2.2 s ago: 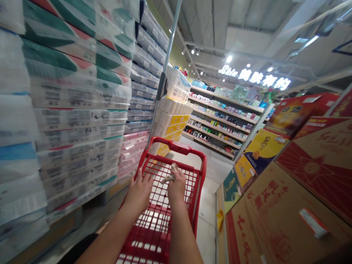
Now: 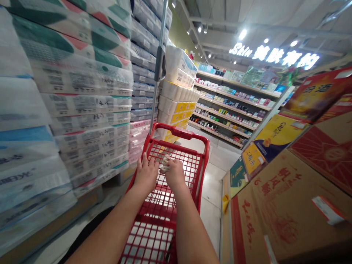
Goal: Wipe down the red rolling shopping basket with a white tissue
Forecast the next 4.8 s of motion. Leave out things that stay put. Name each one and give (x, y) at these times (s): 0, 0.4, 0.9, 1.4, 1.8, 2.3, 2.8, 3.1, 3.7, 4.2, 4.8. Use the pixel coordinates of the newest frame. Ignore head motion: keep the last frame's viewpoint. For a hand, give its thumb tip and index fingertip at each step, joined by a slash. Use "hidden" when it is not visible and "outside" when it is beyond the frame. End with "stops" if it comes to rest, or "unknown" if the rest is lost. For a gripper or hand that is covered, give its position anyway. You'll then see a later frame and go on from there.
crumpled white tissue: (172, 159) (173, 160) (172, 161) (167, 164) (163, 166) (171, 171) (170, 168) (171, 168) (170, 164) (173, 166) (175, 165)

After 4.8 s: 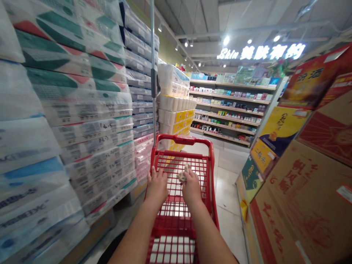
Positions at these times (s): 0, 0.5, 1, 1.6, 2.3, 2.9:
crumpled white tissue: (183, 175) (183, 175) (182, 177) (182, 180) (175, 186) (190, 177)
right hand: (186, 182)/(179, 174) (186, 181)/(178, 174) (186, 180)/(180, 174) (185, 182)/(179, 176) (181, 188)/(176, 184) (194, 183)/(189, 177)

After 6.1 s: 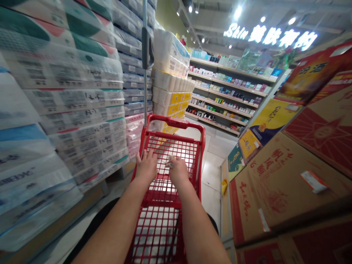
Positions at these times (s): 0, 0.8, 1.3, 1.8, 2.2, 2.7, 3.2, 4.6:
crumpled white tissue: (169, 163) (168, 160) (169, 161) (171, 162) (165, 168) (161, 169) (166, 165) (162, 171)

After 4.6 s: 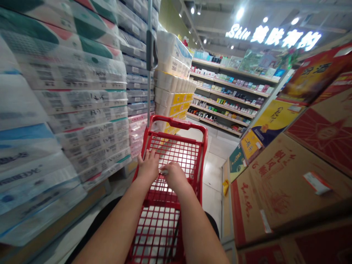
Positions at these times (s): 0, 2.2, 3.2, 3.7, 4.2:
crumpled white tissue: (164, 171) (173, 165) (163, 175) (178, 164) (165, 173)
right hand: (168, 173)/(162, 169) (173, 170)/(170, 168) (165, 177)/(162, 177) (176, 170)/(172, 165) (171, 174)/(166, 173)

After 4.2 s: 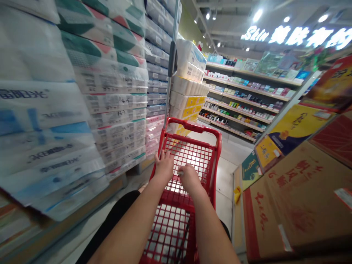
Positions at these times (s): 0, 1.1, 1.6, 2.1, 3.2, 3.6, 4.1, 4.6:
crumpled white tissue: (180, 172) (179, 178) (182, 177) (185, 170) (183, 166) (187, 163) stops
left hand: (171, 167)/(174, 158) (170, 177)/(169, 163) (171, 174)/(171, 161) (172, 168)/(172, 157) (170, 160)/(173, 153) stops
right hand: (186, 173)/(180, 172) (180, 180)/(176, 183) (184, 181)/(179, 179) (185, 172)/(181, 171) (186, 168)/(181, 164) (189, 166)/(184, 162) stops

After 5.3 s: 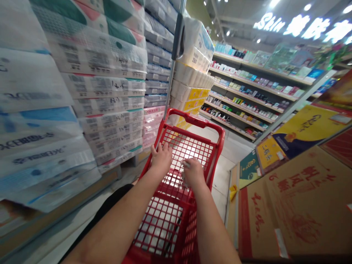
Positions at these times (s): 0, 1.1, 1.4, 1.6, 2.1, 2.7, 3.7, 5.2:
crumpled white tissue: (186, 165) (188, 161) (186, 162) (180, 167) (185, 164) (181, 164) (185, 157) (209, 158)
right hand: (185, 166)/(180, 163) (187, 166)/(182, 159) (185, 166)/(181, 161) (182, 169)/(178, 163) (184, 169)/(180, 159) (185, 168)/(178, 161) (178, 171)/(179, 156) (212, 167)/(212, 151)

